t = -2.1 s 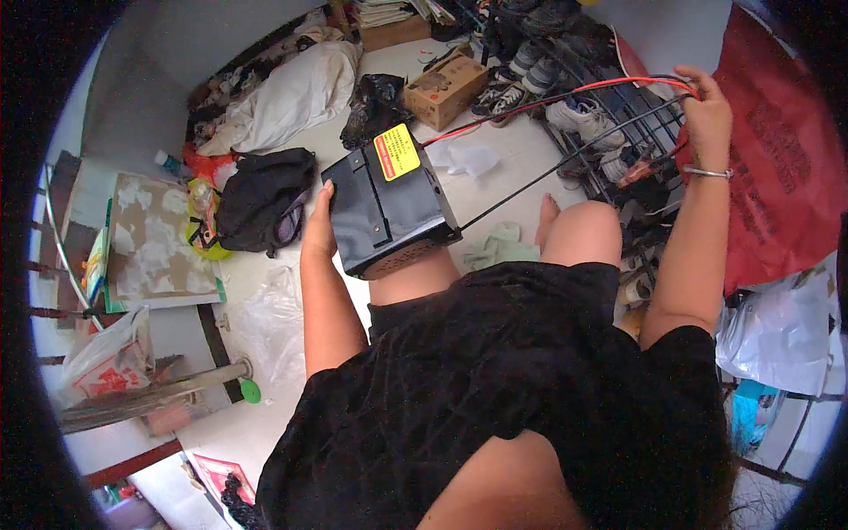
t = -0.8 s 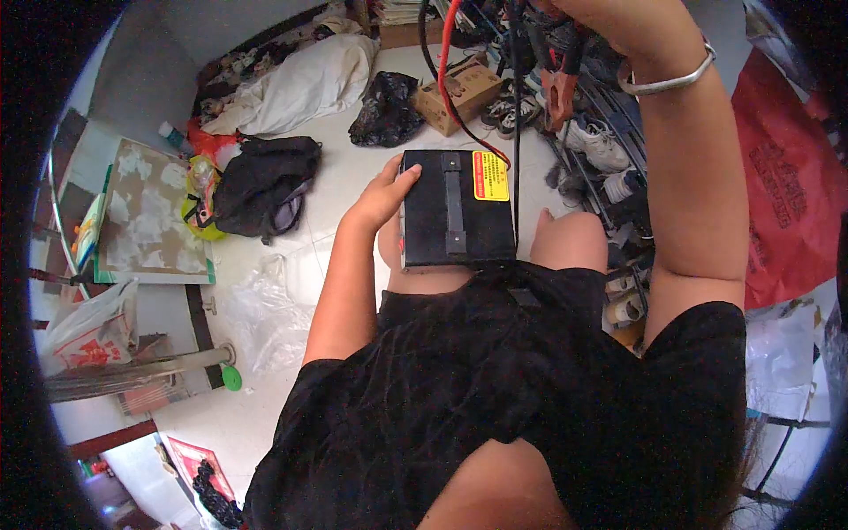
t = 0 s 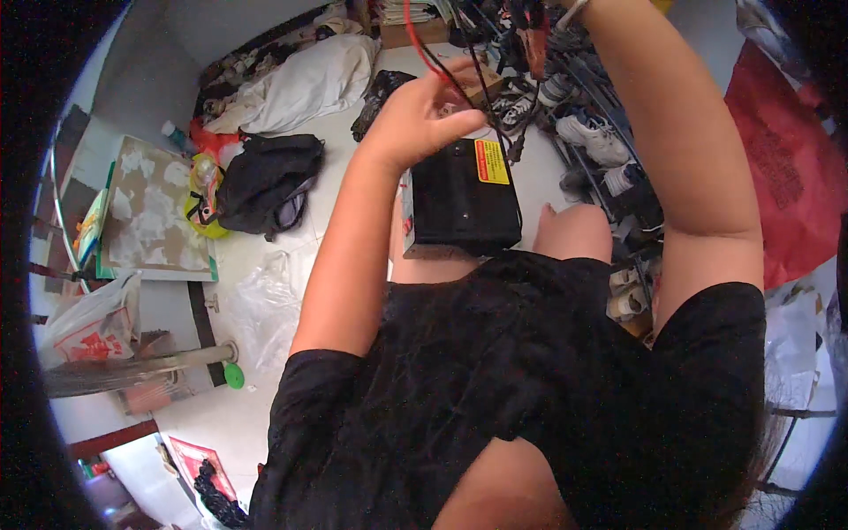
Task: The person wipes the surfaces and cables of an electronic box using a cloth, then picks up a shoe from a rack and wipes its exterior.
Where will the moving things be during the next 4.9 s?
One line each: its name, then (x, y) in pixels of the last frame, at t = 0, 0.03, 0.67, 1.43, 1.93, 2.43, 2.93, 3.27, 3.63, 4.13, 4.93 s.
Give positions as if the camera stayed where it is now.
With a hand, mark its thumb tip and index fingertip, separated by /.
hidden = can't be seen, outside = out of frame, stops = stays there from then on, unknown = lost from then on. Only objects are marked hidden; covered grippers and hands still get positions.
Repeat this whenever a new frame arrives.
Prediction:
left hand: (477, 122)/(471, 73) (489, 122)/(484, 76) (440, 155)/(443, 153) (429, 176)/(442, 161) (433, 175)/(452, 166) (453, 163)/(420, 109) (432, 164)/(442, 144) (434, 169)/(449, 147) (437, 173)/(451, 147) (435, 160)/(441, 151) (440, 156)/(443, 149)
right hand: outside outside (507, 24)/(500, 4) (581, 161)/(579, 158) (611, 56)/(601, 49) outside (566, 114)/(557, 103) (572, 185)/(557, 169) (566, 204)/(551, 192) (530, 235)/(523, 217) (523, 232)/(528, 231)

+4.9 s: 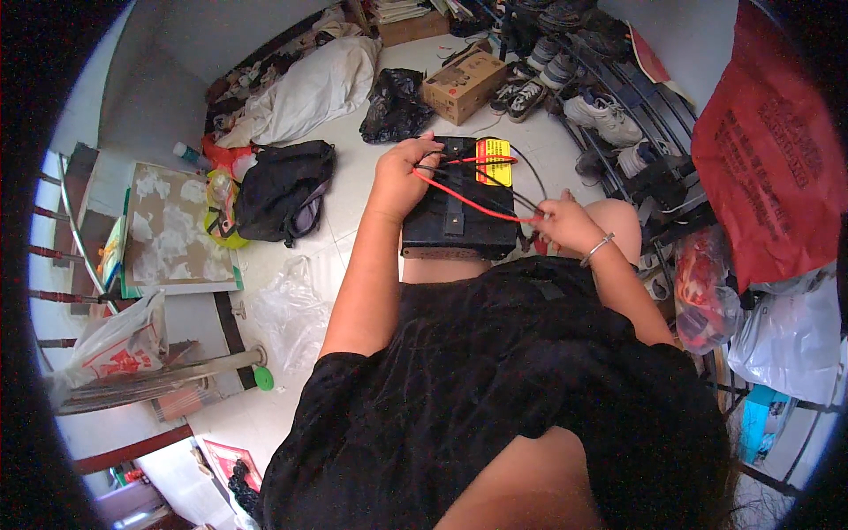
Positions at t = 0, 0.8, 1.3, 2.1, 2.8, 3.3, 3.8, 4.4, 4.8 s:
black electronic box with red and black cables: (458, 197) (459, 197) (459, 197) (463, 198) (466, 198) (464, 200) (578, 192) (680, 365) (673, 409)
left hand: (435, 155)/(438, 148) (438, 159)/(442, 151) (433, 168)/(440, 151) (434, 169)/(452, 140) (439, 164)/(455, 153) (446, 166)/(451, 145) (520, 172)/(517, 98) (504, 204)/(507, 192) (502, 213)/(505, 204)
right hand: (532, 224)/(538, 222) (589, 130)/(578, 122) (510, 193)/(474, 176) (513, 166)/(502, 162) (503, 167)/(520, 156) (498, 172)/(486, 164) (627, 183)/(613, 168) (708, 386)/(704, 372) (692, 432)/(692, 421)

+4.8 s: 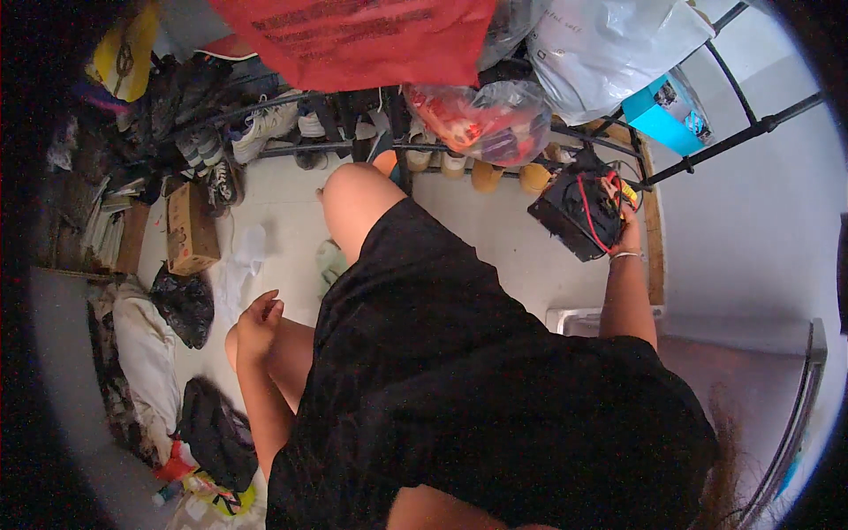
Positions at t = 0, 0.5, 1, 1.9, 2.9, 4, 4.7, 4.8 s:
black electronic box with red and black cables: (583, 207) (602, 177) (589, 165) (582, 161) (585, 155) (600, 161) (589, 159) (579, 158)
left hand: (280, 305)/(276, 293) (273, 319)/(265, 310) (278, 325)/(267, 317) (277, 341)/(280, 330) (283, 319)/(278, 311) (284, 320)/(279, 312) (285, 332)/(278, 325) (289, 346)/(279, 339)
right hand: (622, 200)/(610, 191) (636, 179)/(627, 173) (622, 148)/(614, 144) (613, 139)/(601, 143) (627, 156)/(609, 165) (633, 167)/(620, 172) (621, 137)/(613, 136) (606, 127)/(599, 129)

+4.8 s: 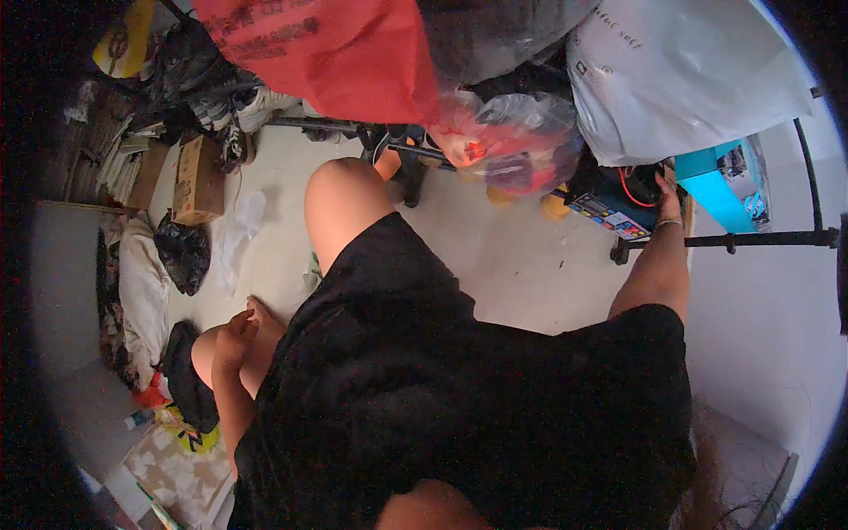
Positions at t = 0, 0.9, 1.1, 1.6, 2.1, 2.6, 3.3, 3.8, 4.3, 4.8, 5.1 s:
light green cloth: (313, 272) (313, 272) (313, 272) (313, 272) (313, 272) (313, 272) (330, 252) (204, 311) (217, 304) (219, 312) (223, 305)
left hand: (256, 325)/(250, 315) (255, 314)/(250, 306) (258, 310)/(254, 297) (245, 301)/(243, 287) (231, 298)/(228, 286) (235, 300)/(238, 298) (227, 327)/(231, 331) (229, 320)/(223, 302) (226, 303)/(234, 317) (224, 300)/(233, 318) (226, 294)/(236, 311)
right hand: (657, 170)/(650, 169) (669, 178)/(667, 177) (689, 196)/(684, 190) (441, 228)/(435, 220) (336, 277)/(325, 263) (323, 277)/(309, 272) (349, 276)/(354, 273) (210, 313)/(215, 309) (243, 266)/(229, 256) (282, 229)/(281, 216) (362, 291)/(368, 282)

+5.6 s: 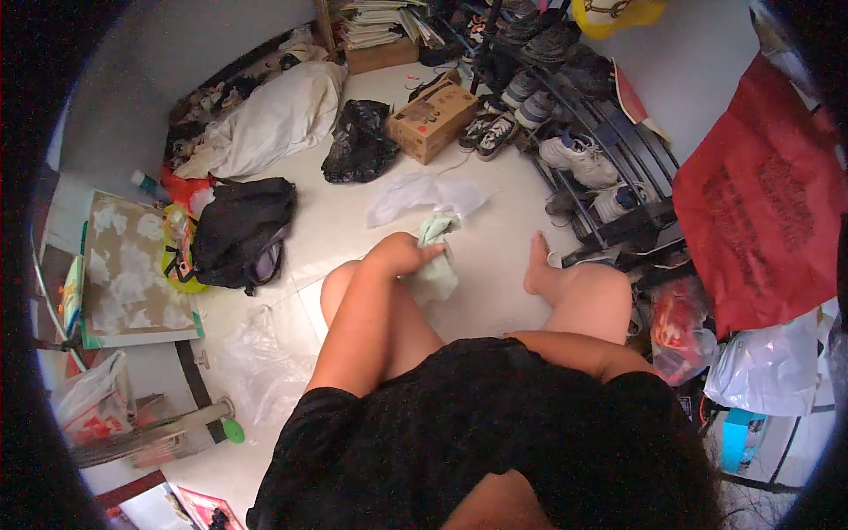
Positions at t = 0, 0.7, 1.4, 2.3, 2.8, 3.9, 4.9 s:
right hand: (473, 355)/(476, 359) (502, 296)/(501, 283) (562, 253)/(569, 242) (564, 254)/(570, 245) (569, 255)/(575, 247) (571, 254)/(577, 246) (578, 256)/(583, 248)

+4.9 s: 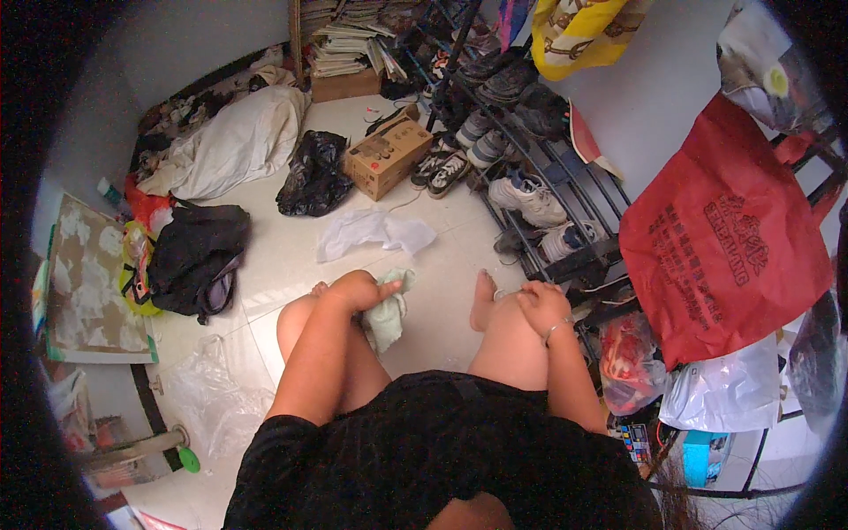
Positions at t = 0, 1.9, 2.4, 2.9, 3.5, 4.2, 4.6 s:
left hand: (402, 287)/(370, 298) (388, 300)/(359, 311) (393, 291)/(359, 305) (395, 292)/(363, 305) (394, 288)/(364, 297) stops

